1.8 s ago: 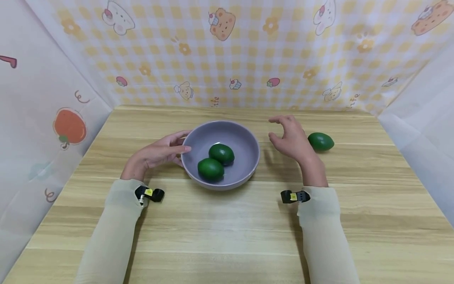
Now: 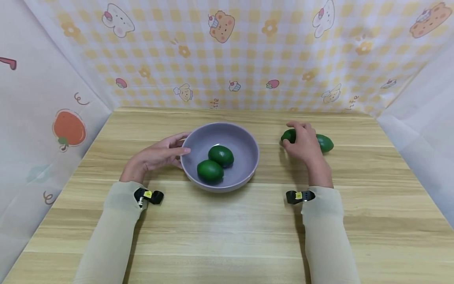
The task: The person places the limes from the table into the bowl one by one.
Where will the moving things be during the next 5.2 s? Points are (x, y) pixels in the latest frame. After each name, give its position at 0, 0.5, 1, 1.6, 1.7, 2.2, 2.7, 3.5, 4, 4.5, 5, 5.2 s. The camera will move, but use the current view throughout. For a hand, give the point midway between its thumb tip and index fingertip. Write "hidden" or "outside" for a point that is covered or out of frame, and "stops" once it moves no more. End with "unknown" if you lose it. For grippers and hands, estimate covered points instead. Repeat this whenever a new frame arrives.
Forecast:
green lime: (292, 138) (291, 138) (291, 138) (291, 139) (291, 139) (289, 139) (286, 138) (284, 137) (281, 135) (278, 134) (275, 133) (274, 133)
right hand: (285, 132) (287, 135) (286, 137) (284, 137) (284, 137) (283, 137) (281, 138) (277, 136) (277, 134) (273, 132) (271, 131) (269, 131)

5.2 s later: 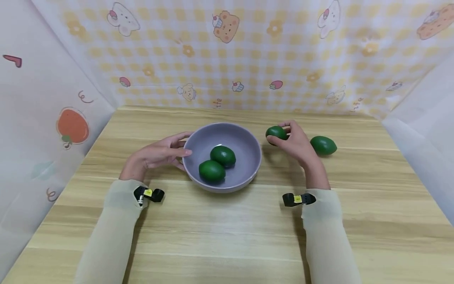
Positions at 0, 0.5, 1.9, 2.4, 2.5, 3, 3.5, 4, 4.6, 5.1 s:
green lime: (277, 134) (276, 135) (264, 131) (260, 131) (259, 131) (255, 130) (247, 133) (241, 135) (235, 138) (232, 143)
right hand: (272, 132) (269, 131) (261, 126) (256, 127) (255, 127) (250, 127) (241, 130) (235, 133) (228, 137) (223, 144)

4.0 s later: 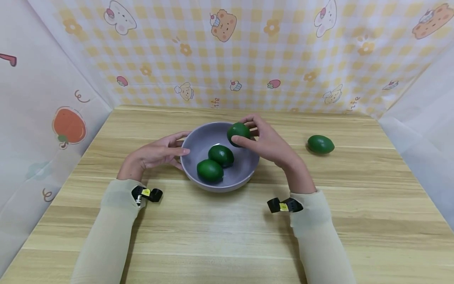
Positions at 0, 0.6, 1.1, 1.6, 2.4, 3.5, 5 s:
green lime: (239, 134) (233, 137) (230, 142) (224, 149) (232, 167) stops
right hand: (233, 132) (226, 136) (221, 143) (221, 145) (228, 137) (236, 138) (261, 132)

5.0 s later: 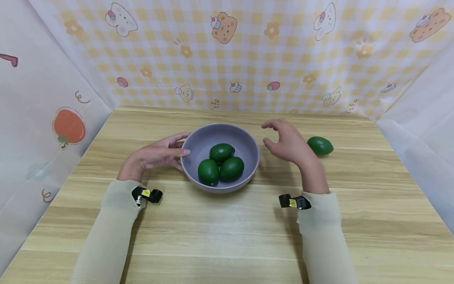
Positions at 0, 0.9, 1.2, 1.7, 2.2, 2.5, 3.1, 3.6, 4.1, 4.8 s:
right hand: (261, 133) (270, 134) (270, 134) (273, 134) (276, 134) (276, 134) (282, 133) (286, 133) (292, 132) (302, 131)

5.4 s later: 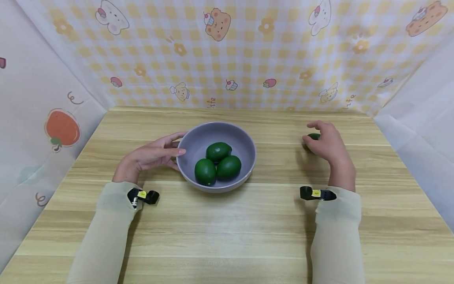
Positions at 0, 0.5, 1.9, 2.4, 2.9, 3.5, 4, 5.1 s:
green lime: (316, 141) (315, 142) (313, 145) (312, 145) (311, 141) (305, 139) (300, 135) (286, 130)
right hand: (305, 131) (309, 135) (312, 143) (311, 144) (309, 141) (304, 137) (300, 132) (286, 126)

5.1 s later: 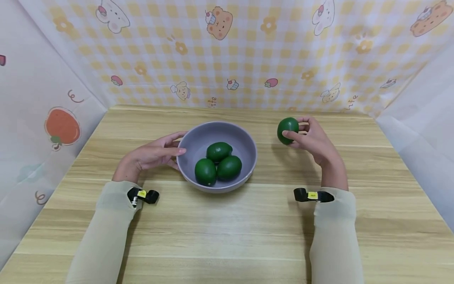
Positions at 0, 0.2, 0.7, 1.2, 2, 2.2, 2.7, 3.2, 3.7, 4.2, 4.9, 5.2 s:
green lime: (288, 131) (285, 130) (278, 129) (273, 129) (266, 129) (263, 129) (256, 131) (249, 132) (239, 135) (231, 137) (222, 142) (218, 146)
right hand: (288, 127) (284, 126) (277, 125) (272, 125) (265, 126) (261, 126) (254, 127) (247, 129) (235, 133) (227, 135) (216, 141) (211, 144)

